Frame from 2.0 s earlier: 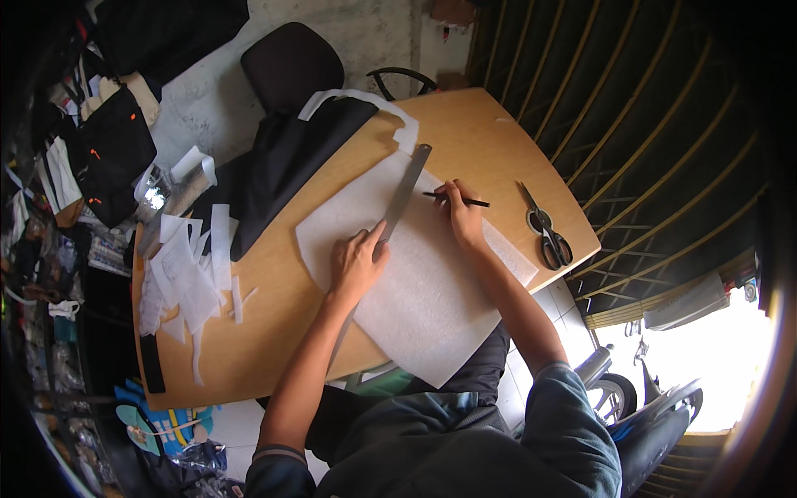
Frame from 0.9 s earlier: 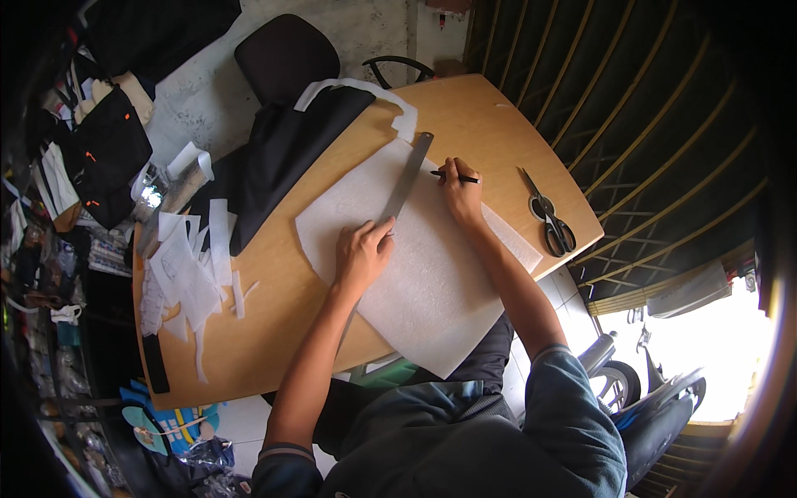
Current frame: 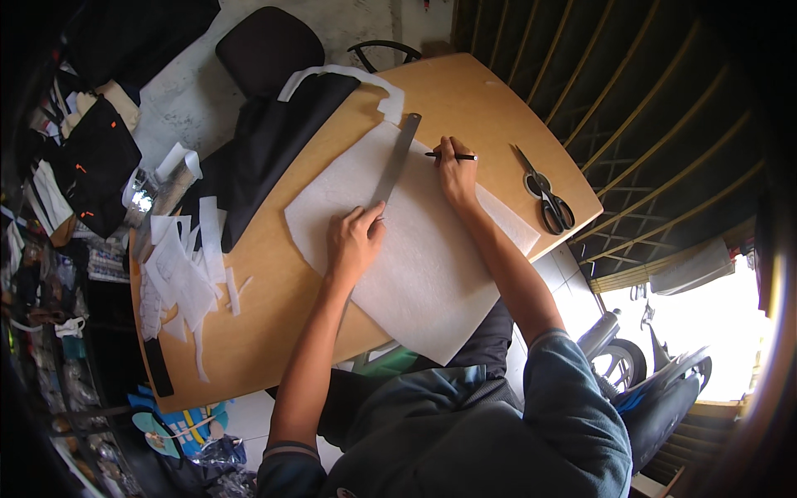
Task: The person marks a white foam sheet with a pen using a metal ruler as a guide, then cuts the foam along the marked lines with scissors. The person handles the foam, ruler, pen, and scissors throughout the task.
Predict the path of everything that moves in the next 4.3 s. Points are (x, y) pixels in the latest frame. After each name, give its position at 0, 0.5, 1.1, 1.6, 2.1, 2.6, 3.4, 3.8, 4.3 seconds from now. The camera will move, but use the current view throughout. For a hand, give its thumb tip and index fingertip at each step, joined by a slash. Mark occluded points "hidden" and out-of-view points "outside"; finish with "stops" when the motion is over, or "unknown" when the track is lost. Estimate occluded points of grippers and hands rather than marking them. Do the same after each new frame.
long metal ruler: (370, 224) (370, 222) (369, 224) (370, 223) (366, 241) (363, 245) (349, 288) (355, 256) (361, 254)
black pen: (451, 156) (445, 170) (441, 212) (444, 213) (425, 213) (421, 222) (470, 191) (446, 205) (431, 208)
left hand: (377, 221)/(381, 206) (376, 220)/(380, 205) (377, 221)/(380, 205) (375, 220)/(380, 204) (366, 237)/(371, 220) (364, 247)/(366, 229) (372, 233)/(368, 224) (369, 242)/(365, 232) (367, 244)/(368, 234)
right hand: (444, 137)/(438, 153) (438, 151)/(436, 168) (428, 192)/(429, 208) (433, 193)/(427, 209) (414, 195)/(408, 207) (406, 207)/(404, 218) (444, 175)/(428, 195) (434, 186)/(420, 197) (416, 193)/(411, 202)

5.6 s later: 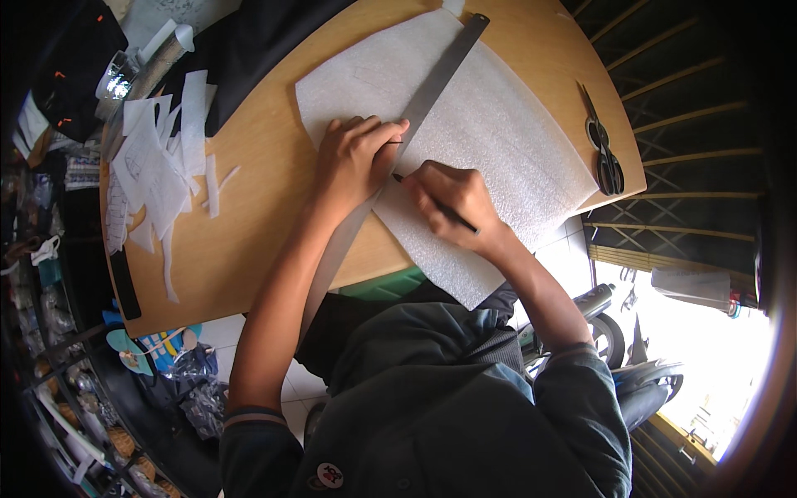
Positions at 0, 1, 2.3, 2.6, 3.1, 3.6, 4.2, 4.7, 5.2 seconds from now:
long metal ruler: (384, 159) (387, 155) (387, 156) (387, 155) (389, 156) (388, 155) (387, 154) (335, 124) (312, 114)
black pen: (437, 203) (453, 175) (446, 189) (446, 191) (458, 193) (497, 143) (503, 148) (508, 138) (502, 237)
left hand: (390, 142)/(406, 124) (389, 142)/(404, 126) (391, 148)/(403, 126) (389, 147)/(403, 125) (389, 146)/(403, 127) (391, 142)/(401, 128) (402, 145)/(398, 124) (343, 126)/(334, 113) (404, 246)/(410, 223)
right hand: (420, 186)/(424, 184) (426, 160)/(422, 164) (425, 179)/(425, 180) (426, 178)/(427, 183) (436, 182)/(435, 184) (477, 122)/(467, 142) (489, 124)/(475, 140) (504, 114)/(481, 132) (497, 215)/(468, 234)

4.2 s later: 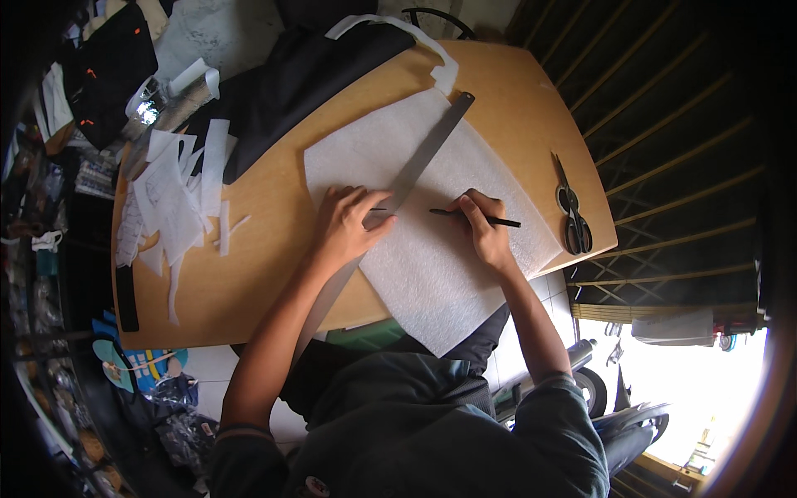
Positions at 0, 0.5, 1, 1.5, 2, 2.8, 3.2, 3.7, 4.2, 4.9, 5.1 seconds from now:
long metal ruler: (376, 220) (335, 190) (318, 179) stops
black pen: (476, 218) (480, 208) (462, 289) (437, 326) (448, 326) (467, 252) (476, 250) (481, 249) (475, 254) (422, 263) (410, 266)
left hand: (389, 213)/(388, 194) (341, 192)/(335, 180) (383, 298)/(390, 280) (391, 359)/(395, 346) (408, 365)/(412, 351) (331, 314)/(313, 301) (331, 321)/(324, 303) (324, 317)/(320, 312) (336, 328)/(329, 335) (300, 244)/(290, 265) (300, 244)/(289, 265)
right hand: (465, 196)/(453, 211) (478, 187)/(459, 204) (462, 275)/(439, 291) (437, 322)/(421, 344) (453, 328)/(435, 349) (477, 237)/(454, 254) (483, 234)/(459, 251) (489, 233)/(462, 251) (493, 249)/(453, 246) (410, 278)/(422, 257) (398, 280)/(411, 260)

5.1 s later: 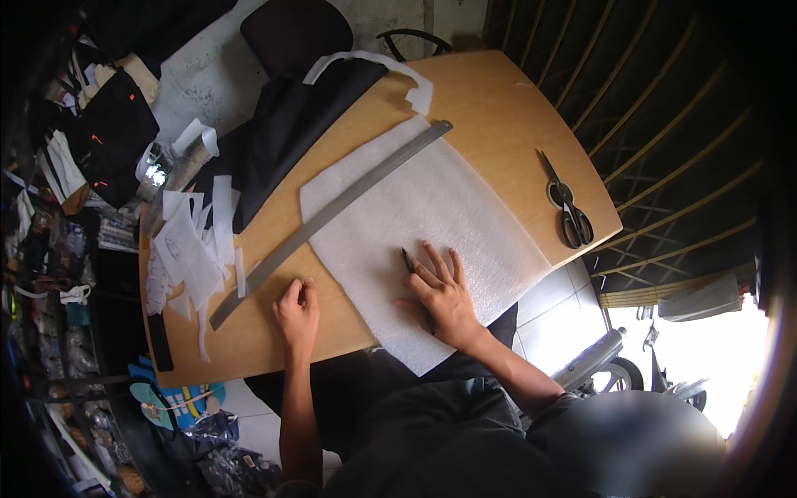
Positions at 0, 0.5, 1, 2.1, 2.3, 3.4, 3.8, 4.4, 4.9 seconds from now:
white foam sheet: (423, 239) (409, 253) (410, 250) (401, 251) stops
long metal ruler: (319, 218) (315, 226) (307, 224) (260, 237) stops
black pen: (417, 286) (415, 291) (443, 268) (433, 322) (436, 325) (249, 278) stops
black-handled scissors: (564, 202) (564, 202) (564, 202) (564, 202) (564, 202) (564, 202) (564, 202) (567, 194) (527, 321)
left hand: (309, 280)/(303, 300) (301, 263)/(288, 269) (290, 247)/(275, 247) (359, 350)/(359, 319) (364, 348)/(364, 318) (209, 399)/(144, 344) unknown
right hand: (403, 302)/(412, 282) (395, 305)/(399, 285) (443, 278)/(433, 253) (411, 300)/(394, 334) (411, 305)/(395, 337) (581, 222)/(591, 212) (582, 212)/(592, 205) (587, 211)/(591, 217) (550, 362)/(523, 338)

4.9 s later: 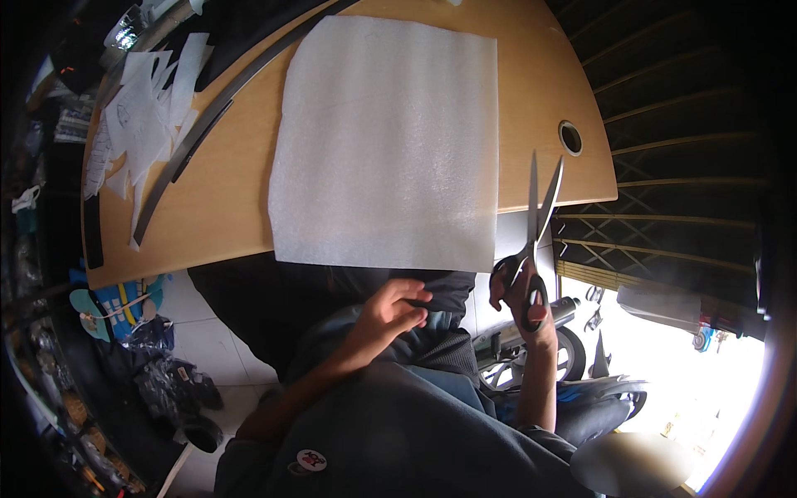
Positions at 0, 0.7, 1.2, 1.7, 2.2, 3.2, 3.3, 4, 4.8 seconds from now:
white foam sheet: (386, 143) (349, 130) (351, 130) (349, 139) (344, 144) (347, 156) (346, 157) (351, 163) (352, 165)
black-handled scissors: (530, 247) (430, 311) (419, 294) (419, 290) (413, 289) (417, 284) (416, 283) (418, 273) (418, 271)
left hand: (416, 299)/(415, 284) (388, 218)/(384, 222) (398, 234)/(390, 224) (401, 249)/(396, 255) (396, 250)/(391, 257) (397, 268)/(393, 271) (399, 269)/(394, 272) (402, 277)/(401, 286) (397, 294)/(390, 305)
right hand: (540, 303)/(505, 270) (431, 379)/(425, 339) (417, 352)/(416, 326) (420, 343)/(418, 325) (409, 341)/(414, 324) (421, 335)/(416, 326) (421, 332)/(417, 324) (415, 323)/(410, 315) (422, 322)/(426, 315)

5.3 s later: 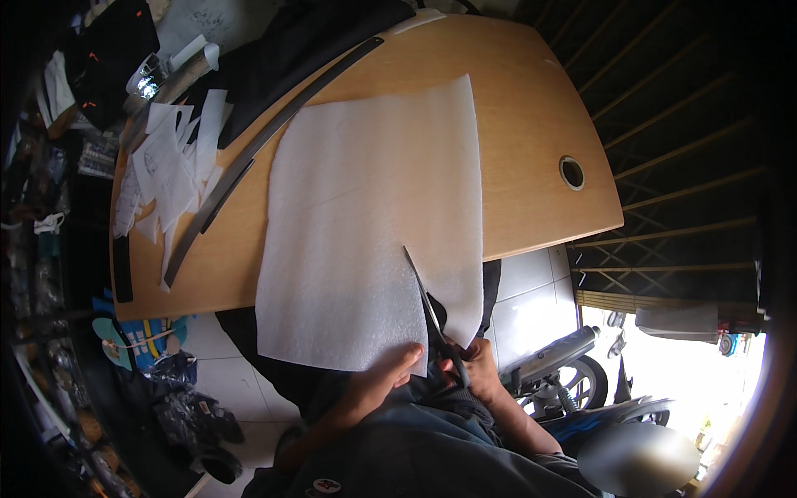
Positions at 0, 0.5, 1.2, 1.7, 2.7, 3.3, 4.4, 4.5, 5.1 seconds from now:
white foam sheet: (374, 224) (383, 229) (390, 232) (394, 230) (375, 219) (407, 231) (420, 247) (420, 248) (419, 237)
black-handled scissors: (431, 314) (435, 311) (430, 302) (435, 297) (432, 286) (420, 247) (432, 249) (433, 249) (434, 228)
left hand: (417, 346)/(412, 362) (420, 361)/(415, 374) (429, 375)/(437, 368) (436, 374)/(443, 358) (284, 162)/(279, 118) (254, 187)/(237, 142) (256, 242)/(242, 197) (257, 247)/(242, 202) (269, 268)/(243, 229)
right hand: (436, 361)/(442, 359) (439, 356)/(444, 358) (430, 350)/(433, 341) (435, 345)/(438, 339) (448, 339)/(453, 332) (434, 334)/(440, 326) (436, 335)/(441, 326) (436, 335)/(440, 326) (421, 317)/(426, 309)

